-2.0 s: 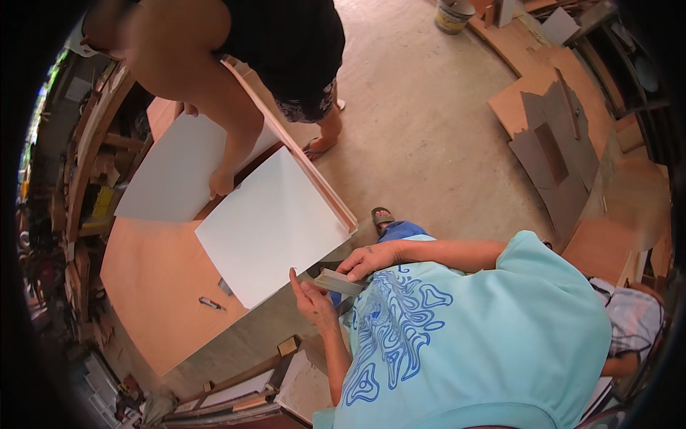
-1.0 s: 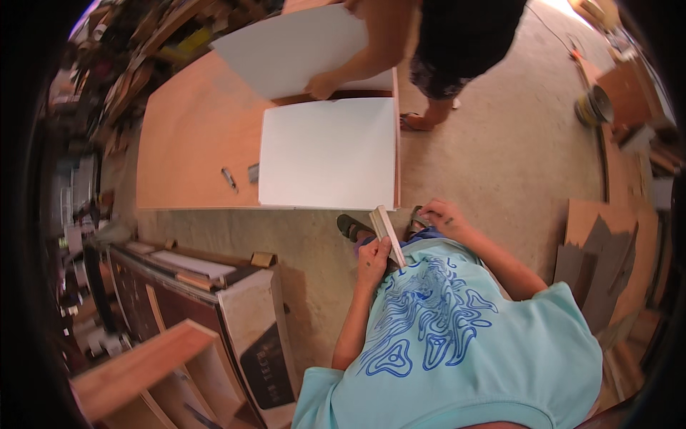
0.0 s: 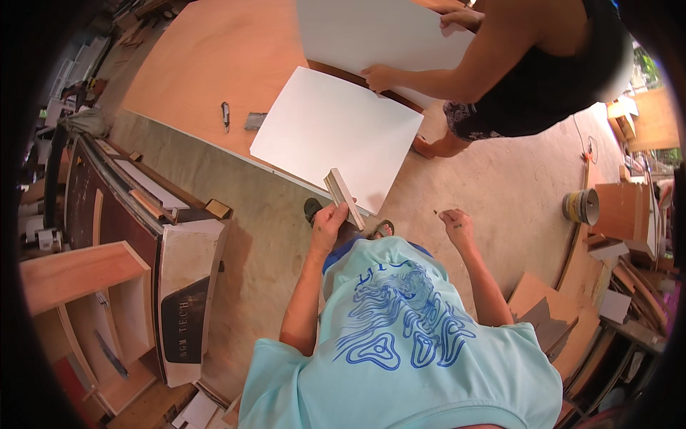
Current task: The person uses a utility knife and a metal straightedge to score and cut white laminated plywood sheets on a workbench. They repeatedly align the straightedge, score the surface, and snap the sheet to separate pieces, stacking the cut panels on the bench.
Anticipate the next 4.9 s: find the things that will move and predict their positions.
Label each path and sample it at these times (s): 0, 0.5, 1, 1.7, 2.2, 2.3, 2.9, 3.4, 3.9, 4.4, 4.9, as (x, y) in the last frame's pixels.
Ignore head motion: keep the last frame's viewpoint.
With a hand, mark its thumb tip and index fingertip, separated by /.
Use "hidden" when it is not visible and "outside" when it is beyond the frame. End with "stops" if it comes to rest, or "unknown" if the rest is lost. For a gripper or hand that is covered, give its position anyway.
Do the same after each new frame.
metal try square: (343, 198) (391, 221) (307, 150) (262, 149) (275, 152) (275, 152) (279, 155) (278, 154) (284, 156) (289, 156) (294, 161)
left hand: (345, 205)/(354, 204) (388, 235)/(375, 229) (275, 165)/(273, 160) (252, 146)/(270, 152) (257, 144)/(273, 152) (256, 144)/(272, 153) (261, 146)/(274, 150) (261, 146)/(274, 150) (268, 147)/(280, 151) (270, 150)/(285, 153) (272, 152)/(285, 153)
right hand: (444, 217)/(445, 214) (405, 224)/(387, 211) (313, 156)/(315, 146) (265, 151)/(265, 149) (267, 152)/(267, 150) (267, 151)/(267, 150) (271, 155)/(271, 152) (266, 154)/(267, 151) (269, 154)/(271, 151) (276, 156)/(276, 153) (282, 159)/(283, 157)

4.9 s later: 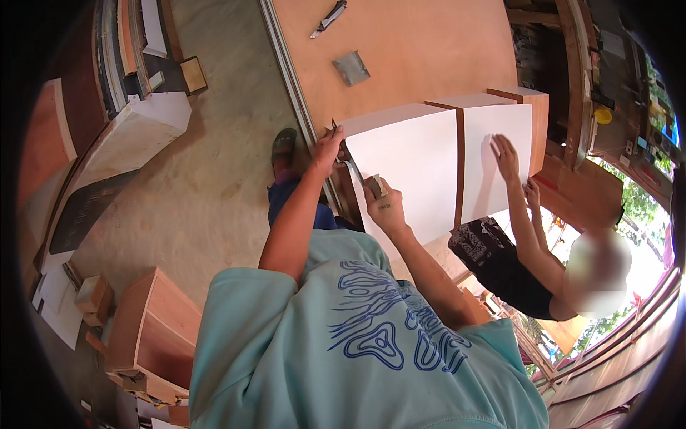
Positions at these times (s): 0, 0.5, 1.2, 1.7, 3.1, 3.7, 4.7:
metal try square: (366, 183) (372, 195) (367, 203) (370, 212) (376, 224) (377, 228) (382, 248)
left hand: (342, 129)/(346, 135) (357, 150)/(343, 155) (355, 149)/(342, 157) (356, 160)/(344, 166) (363, 173)/(349, 181) (364, 179)/(351, 183) (371, 203)/(358, 207)
right hand: (368, 188)/(370, 184) (377, 205)/(379, 201) (369, 210)/(371, 203) (375, 220)/(376, 213) (380, 235)/(381, 227) (382, 240)/(382, 234) (385, 259)/(386, 252)

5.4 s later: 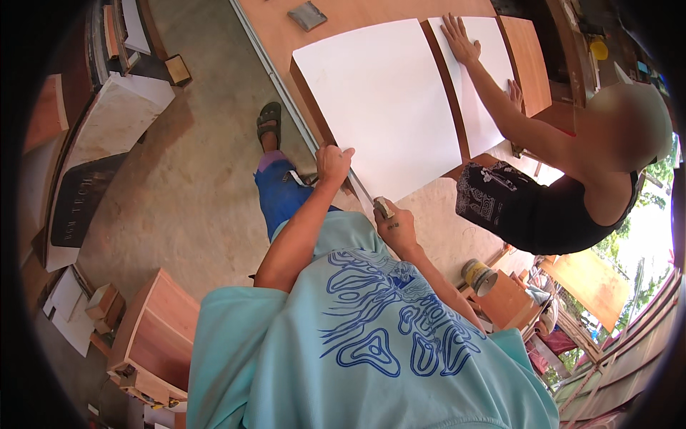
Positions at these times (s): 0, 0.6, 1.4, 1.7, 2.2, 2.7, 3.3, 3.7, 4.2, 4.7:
metal try square: (374, 202) (378, 211) (376, 226) (382, 225) (389, 259) (389, 212) (368, 185) (358, 169) (344, 144) (348, 136)
left hand: (351, 150)/(340, 158) (357, 160)/(346, 168) (359, 165)/(348, 175) (362, 171)/(351, 181) (341, 190)/(342, 193) (333, 196)/(336, 188) (361, 179)/(370, 172) (371, 179)/(374, 169) (362, 158)/(361, 156) (363, 155)/(359, 148)
right hand: (376, 210)/(377, 200) (381, 220)/(380, 213) (379, 226)/(380, 218) (385, 233)/(384, 225) (388, 257)/(386, 246) (405, 253)/(416, 214) (369, 196)/(376, 190) (361, 175)/(367, 172) (352, 150)/(358, 149) (352, 145)/(359, 144)

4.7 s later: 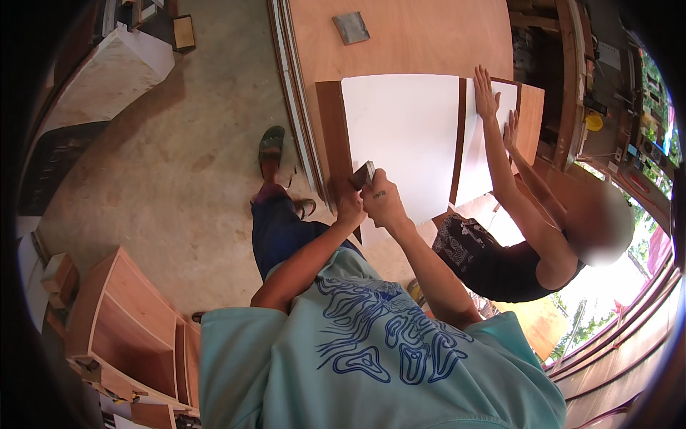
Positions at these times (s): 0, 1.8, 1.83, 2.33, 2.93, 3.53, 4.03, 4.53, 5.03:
metal try square: (364, 175) (353, 124) (355, 120) (349, 101) (350, 98) (390, 14) (484, 191) (459, 252) (455, 256)
left hand: (366, 187)/(362, 179) (371, 164)/(358, 142) (371, 160)/(357, 140) (368, 146)/(351, 129) (367, 143)/(357, 133) (364, 144)/(332, 129) outside (333, 99)/(333, 94) (333, 93)/(332, 95)
right hand: (367, 185)/(373, 185) (360, 126)/(360, 127) (363, 122)/(362, 124) (356, 107)/(357, 107) (355, 103)/(356, 106) (393, 19)/(390, 17) (488, 210)/(486, 203) (463, 269)/(465, 260) (458, 276)/(459, 267)

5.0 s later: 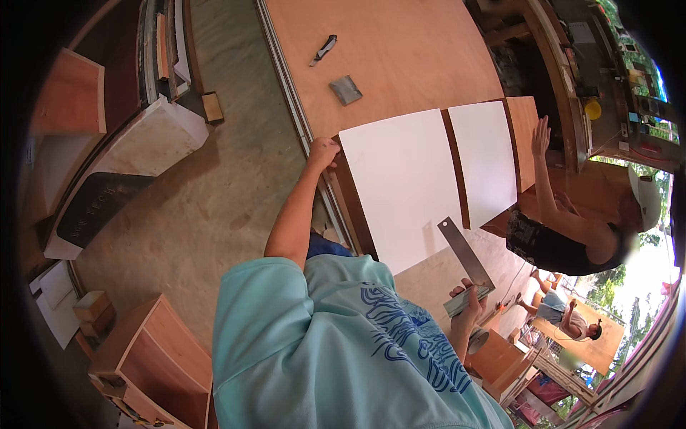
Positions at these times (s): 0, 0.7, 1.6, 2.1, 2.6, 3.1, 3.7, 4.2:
metal try square: (469, 268) (466, 267) (389, 250) (379, 221) (370, 204) (353, 157) (369, 206) (428, 327)
left hand: (338, 147)/(338, 149) (337, 146)/(339, 149) (368, 270)/(373, 254) (383, 241)/(375, 241) (387, 237)/(385, 236) (374, 209)/(356, 199) (314, 242)/(312, 243) (313, 248)/(312, 245)
right hand: (475, 286)/(476, 279) (470, 284)/(471, 277) (394, 265)/(394, 254) (384, 229)/(385, 228) (375, 210)/(375, 211) (360, 161)/(360, 160) (376, 216)/(381, 210) (428, 331)/(428, 330)

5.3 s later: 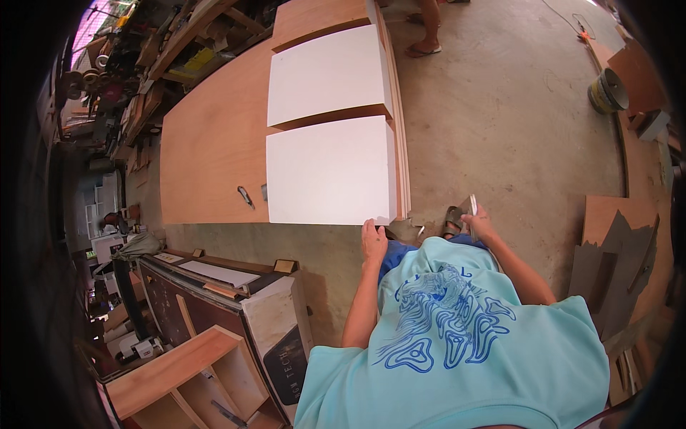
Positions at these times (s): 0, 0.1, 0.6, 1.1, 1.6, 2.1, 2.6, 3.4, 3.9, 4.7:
metal try square: (473, 207) (474, 209) (435, 213) (420, 247) (431, 276) (447, 266) (397, 239) (400, 215) (401, 198) (396, 194)
left hand: (380, 228)/(370, 220) (362, 221)/(348, 214) (284, 205)/(275, 205) (286, 199)/(273, 195) (404, 240)/(408, 216) (400, 256)/(400, 240) (398, 234)/(375, 205) (405, 219)/(384, 193) (411, 207)/(386, 191) (403, 205)/(390, 192)
right hand: (462, 217)/(466, 206) (464, 219)/(468, 210) (422, 222)/(434, 210) (411, 257)/(421, 244) (419, 287)/(432, 272) (444, 283)/(452, 262) (396, 251)/(401, 235) (391, 225)/(396, 221) (399, 214)/(402, 203) (398, 210)/(399, 206)

